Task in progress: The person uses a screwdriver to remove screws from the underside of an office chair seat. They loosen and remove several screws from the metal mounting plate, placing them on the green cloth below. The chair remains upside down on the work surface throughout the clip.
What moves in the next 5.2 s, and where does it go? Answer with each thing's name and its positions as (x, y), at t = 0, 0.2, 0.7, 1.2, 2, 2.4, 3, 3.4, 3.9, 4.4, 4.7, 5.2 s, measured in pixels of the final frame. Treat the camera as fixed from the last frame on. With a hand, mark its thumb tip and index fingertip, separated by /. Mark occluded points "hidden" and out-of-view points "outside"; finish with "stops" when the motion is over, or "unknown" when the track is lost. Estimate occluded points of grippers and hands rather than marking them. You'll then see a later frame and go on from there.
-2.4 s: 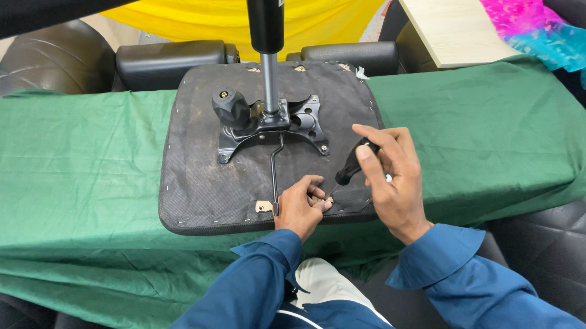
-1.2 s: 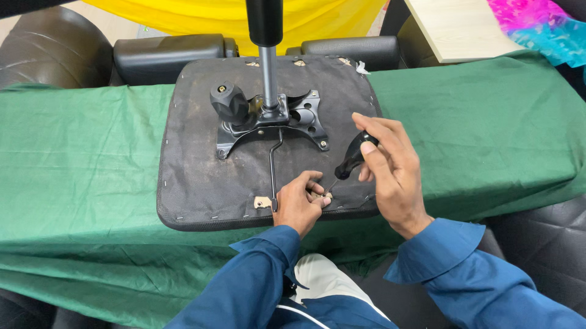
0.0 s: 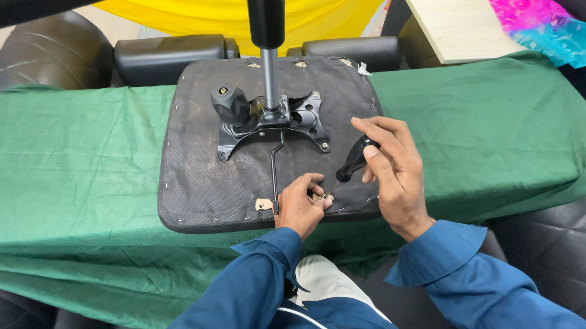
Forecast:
black-handled screwdriver: (352, 164) (349, 162) (350, 162) (351, 165) (348, 168) (347, 165) (346, 164) (344, 164) (350, 167) (400, 140) (387, 129) (353, 144)
right hand: (369, 149)/(355, 125) (360, 151)/(356, 126) (363, 152)/(358, 125) (368, 160)/(359, 124) (349, 155)/(349, 131) (359, 156)/(353, 124) (363, 157)/(354, 121) (351, 151)/(347, 124) (347, 149)/(353, 132) (424, 114)/(426, 123) (392, 135)/(404, 129) (351, 164)/(361, 154)

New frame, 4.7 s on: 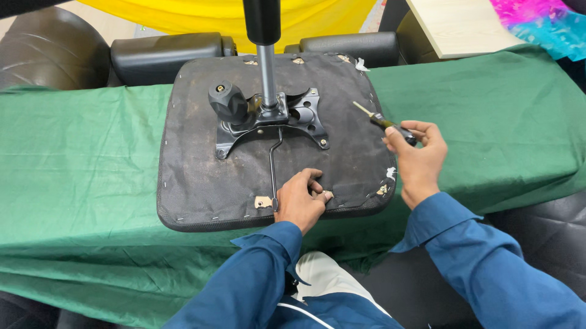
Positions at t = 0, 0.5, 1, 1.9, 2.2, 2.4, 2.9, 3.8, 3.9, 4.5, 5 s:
black-handled screwdriver: (385, 124) (351, 140) (350, 142) (350, 142) (350, 142) (350, 142) (350, 142) (347, 139) (347, 139) (346, 140) (361, 132)
small silver screw: hidden (395, 141) (398, 141) (403, 151) (410, 129) (390, 123) (346, 146) (265, 130) (250, 140) (234, 180) (237, 182)
left hand: (329, 196)/(319, 175) (329, 197)/(319, 173) (330, 197)/(319, 173) (330, 198)/(320, 173) (330, 197)/(320, 173) (330, 195)/(319, 174) (346, 160)/(336, 129) (270, 138)/(263, 128) (254, 147)/(245, 139) (239, 186)/(230, 177) (243, 187)/(236, 178)
right hand: (390, 130)/(403, 124) (350, 160)/(359, 150) (397, 141)/(398, 126) (401, 152)/(398, 143) (404, 130)/(404, 118) (385, 127)/(390, 111) (354, 145)/(354, 125) (349, 156)/(351, 130) (346, 161)/(347, 138) (346, 163)/(345, 147) (374, 137)/(368, 131)

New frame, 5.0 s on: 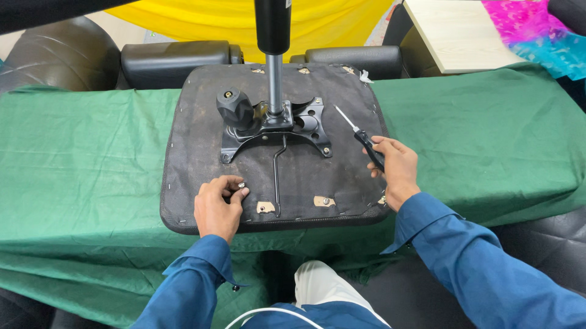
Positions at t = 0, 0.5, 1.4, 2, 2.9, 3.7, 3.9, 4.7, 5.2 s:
black-handled screwdriver: (363, 140) (329, 142) (309, 147) (314, 161) (292, 163) (274, 176) (273, 178) (268, 179) (262, 177)
small silver screw: (242, 185) (255, 192) (259, 205) (261, 202) (258, 205) (254, 209) stops
left hand: (246, 190)/(240, 181) (259, 198)/(253, 191) (260, 209)/(257, 203) (263, 205)/(257, 195) (263, 210)/(259, 200) (261, 210)/(254, 190) stops
right hand: (377, 145)/(371, 138) (356, 146)/(340, 140) (328, 154)/(321, 146) (322, 148)/(334, 128) (295, 147)/(305, 123) (270, 172)/(279, 140) (268, 172)/(278, 141) (262, 177)/(268, 149) (258, 175)/(252, 136)

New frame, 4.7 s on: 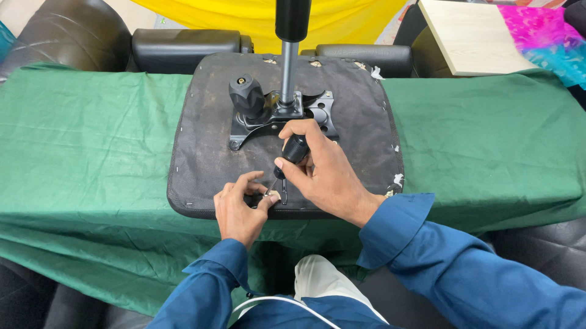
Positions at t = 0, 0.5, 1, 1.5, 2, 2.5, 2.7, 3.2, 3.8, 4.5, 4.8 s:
right hand: (279, 163)/(286, 134) (276, 160)/(273, 120) (275, 157)/(267, 127) (271, 157)/(263, 132) (277, 156)/(268, 129) (274, 163)/(263, 137) (280, 161)/(267, 129) (285, 159)/(271, 127) (281, 157)/(264, 125) (276, 167)/(266, 142) (286, 170)/(265, 141)

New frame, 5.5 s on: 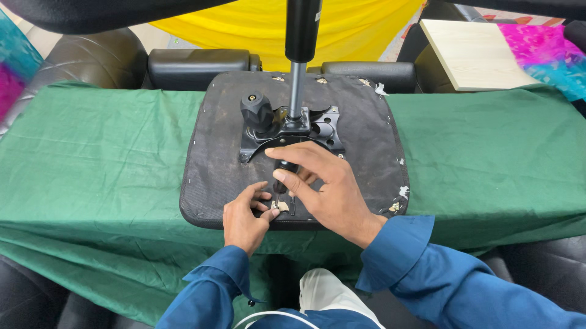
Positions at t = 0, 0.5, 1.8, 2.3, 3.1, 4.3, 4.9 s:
right hand: (279, 179)/(270, 152) (289, 175)/(274, 147) (274, 177)/(269, 156) (278, 177)/(271, 153) (278, 172)/(269, 147) (282, 167)/(273, 143) (284, 173)/(277, 150)

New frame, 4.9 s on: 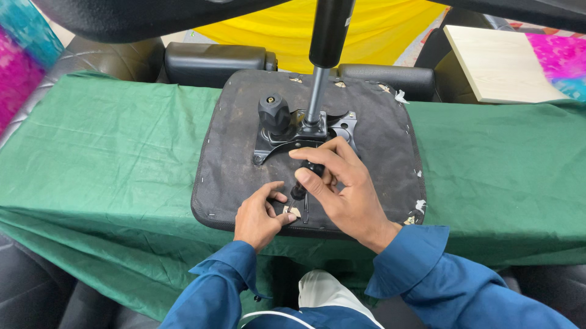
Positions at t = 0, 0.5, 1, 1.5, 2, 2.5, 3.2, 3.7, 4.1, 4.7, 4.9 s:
right hand: (302, 176)/(295, 152) (303, 175)/(295, 152) (313, 169)/(300, 139) (315, 172)/(301, 142) (302, 173)/(295, 146) (302, 172)/(296, 150) (299, 174)/(295, 153) (304, 171)/(298, 145) (318, 165)/(300, 137) (311, 168)/(298, 141) (317, 164)/(304, 132)

